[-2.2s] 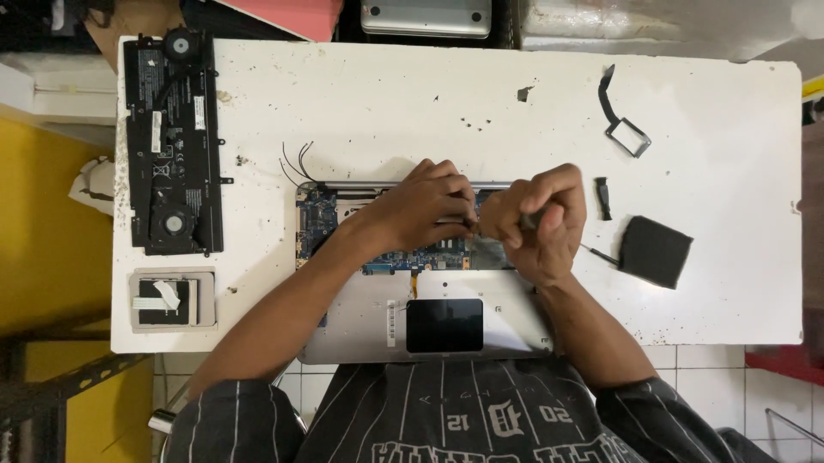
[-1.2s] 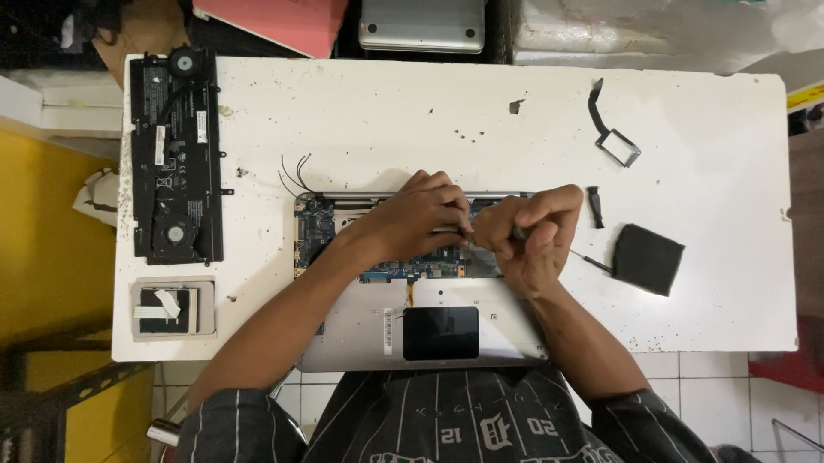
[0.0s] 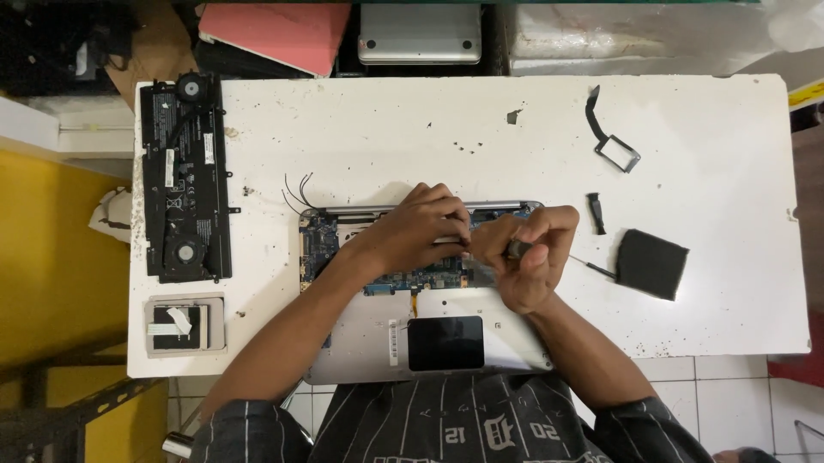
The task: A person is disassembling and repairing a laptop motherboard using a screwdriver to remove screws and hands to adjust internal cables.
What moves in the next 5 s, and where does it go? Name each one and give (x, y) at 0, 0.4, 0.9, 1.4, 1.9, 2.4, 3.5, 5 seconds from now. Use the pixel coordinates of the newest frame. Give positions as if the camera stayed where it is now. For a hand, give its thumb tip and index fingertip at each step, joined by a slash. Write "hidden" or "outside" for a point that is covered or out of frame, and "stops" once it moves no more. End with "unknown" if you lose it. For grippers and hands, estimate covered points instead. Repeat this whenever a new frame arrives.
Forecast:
right hand: (554, 249)/(528, 235) (570, 247)/(533, 226) (566, 250)/(530, 233) (562, 257)/(533, 235) (571, 257)/(538, 235) (574, 258)/(527, 240) (559, 241)/(510, 243) (556, 256)/(538, 233)

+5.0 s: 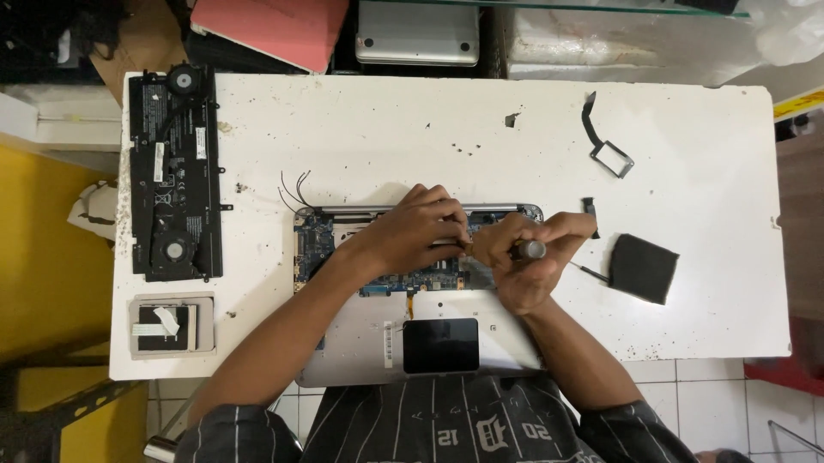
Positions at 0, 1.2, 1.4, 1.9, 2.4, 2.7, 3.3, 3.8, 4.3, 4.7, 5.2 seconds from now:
right hand: (559, 260)/(541, 237) (559, 250)/(532, 236) (564, 250)/(528, 242) (556, 265)/(539, 238) (556, 259)/(547, 237) (552, 249)/(524, 249) (567, 253)/(534, 241) (566, 267)/(551, 238) (560, 263)/(546, 242) (554, 269)/(542, 241) (593, 253)/(561, 232)

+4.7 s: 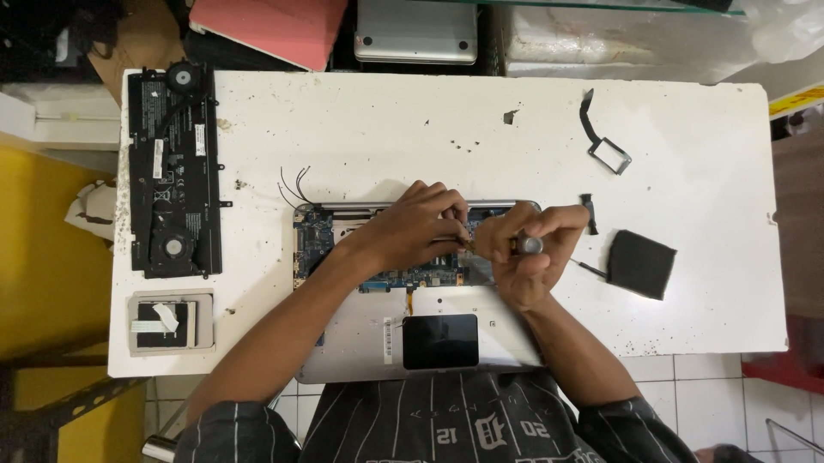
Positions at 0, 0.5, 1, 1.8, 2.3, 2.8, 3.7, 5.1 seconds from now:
yellow and black screwdriver: (510, 243) (523, 240) (539, 230) (561, 209) (558, 209) (541, 213) (534, 206) (547, 201)
left hand: (463, 251)/(456, 245) (466, 251)/(454, 245) (465, 248)/(457, 243) (432, 181)/(427, 186) (427, 178)/(421, 174) (428, 178)/(429, 176) (424, 180)/(440, 170) (439, 179)/(436, 173)
right hand: (553, 261)/(541, 233) (591, 244)/(560, 224) (621, 226)/(593, 212) (659, 179)/(631, 164) (654, 188)/(629, 169) (636, 190)/(611, 171) (601, 181)/(589, 175) (621, 177)/(606, 172)

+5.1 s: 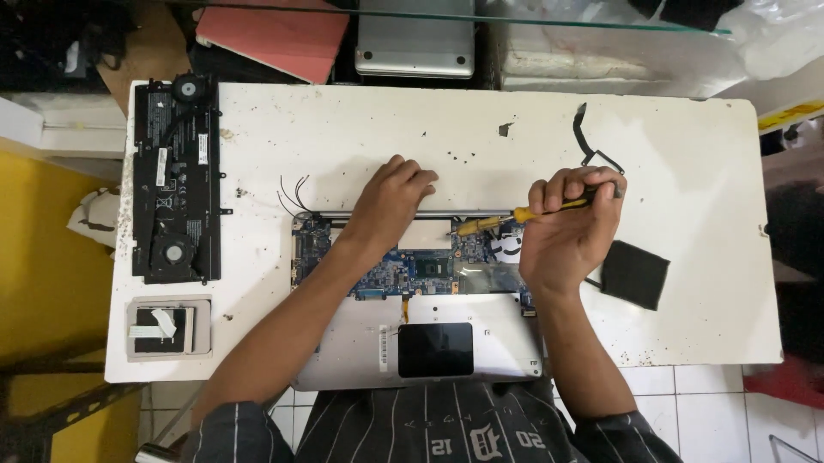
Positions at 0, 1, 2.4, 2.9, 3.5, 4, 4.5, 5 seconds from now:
yellow and black screwdriver: (538, 211) (544, 210) (506, 222) (492, 226) (466, 233) (519, 240) (507, 249) (428, 260)
opened silver laptop with blue motherboard: (416, 297) (416, 297) (416, 297) (412, 296) (415, 296) (428, 301) (454, 302) (460, 305)
left hand: (435, 189)/(432, 183) (424, 178)/(418, 182) (367, 203)/(368, 199) (382, 235)/(383, 219) (395, 234)/(387, 220) (411, 241)/(403, 228) (437, 243)/(428, 228) (409, 258)/(408, 235)
right hand: (610, 188)/(596, 183) (626, 196)/(609, 192) (585, 197)/(564, 185) (559, 192)/(539, 182) (506, 190)/(481, 189) (583, 194)/(557, 188) (562, 208)/(534, 203) (451, 242)/(427, 235)

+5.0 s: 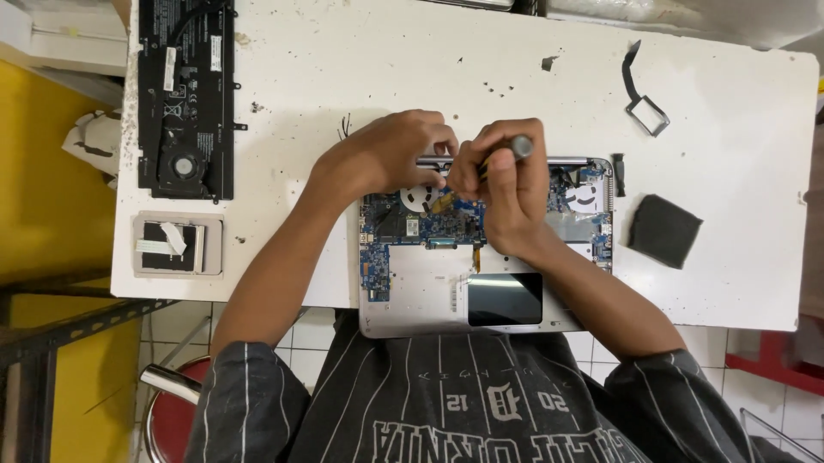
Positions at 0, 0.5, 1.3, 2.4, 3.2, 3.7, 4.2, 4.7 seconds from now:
yellow and black screwdriver: (479, 174) (472, 168) (467, 158) (459, 185) (450, 204) (456, 198) (454, 191) (457, 184)
left hand: (443, 186)/(442, 163) (432, 185)/(433, 163) (433, 180)/(435, 161) (441, 172)/(443, 146) (447, 176)/(464, 150) (426, 213)/(467, 138) (420, 211)/(464, 142) (413, 212)/(461, 141)
right hand: (509, 152)/(481, 145) (498, 149)/(473, 142) (495, 138)/(465, 129) (470, 204)/(474, 178) (474, 219)/(451, 211) (503, 188)/(454, 201) (481, 190)/(462, 184) (480, 192)/(466, 174)

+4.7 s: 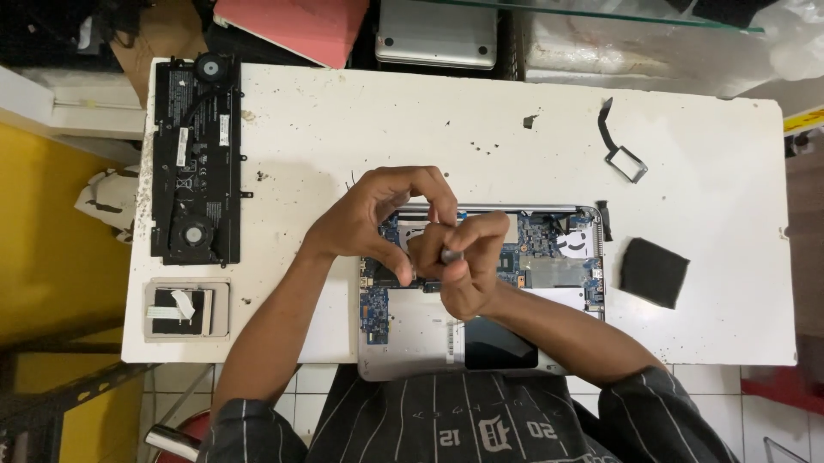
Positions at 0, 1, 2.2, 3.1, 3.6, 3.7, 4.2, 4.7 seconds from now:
right hand: (467, 265)/(454, 248) (468, 270)/(453, 250) (477, 276)/(447, 254) (480, 262)/(438, 263) (477, 284)/(451, 248) (468, 275)/(454, 254) (469, 270)/(446, 257) (480, 255)/(442, 260)

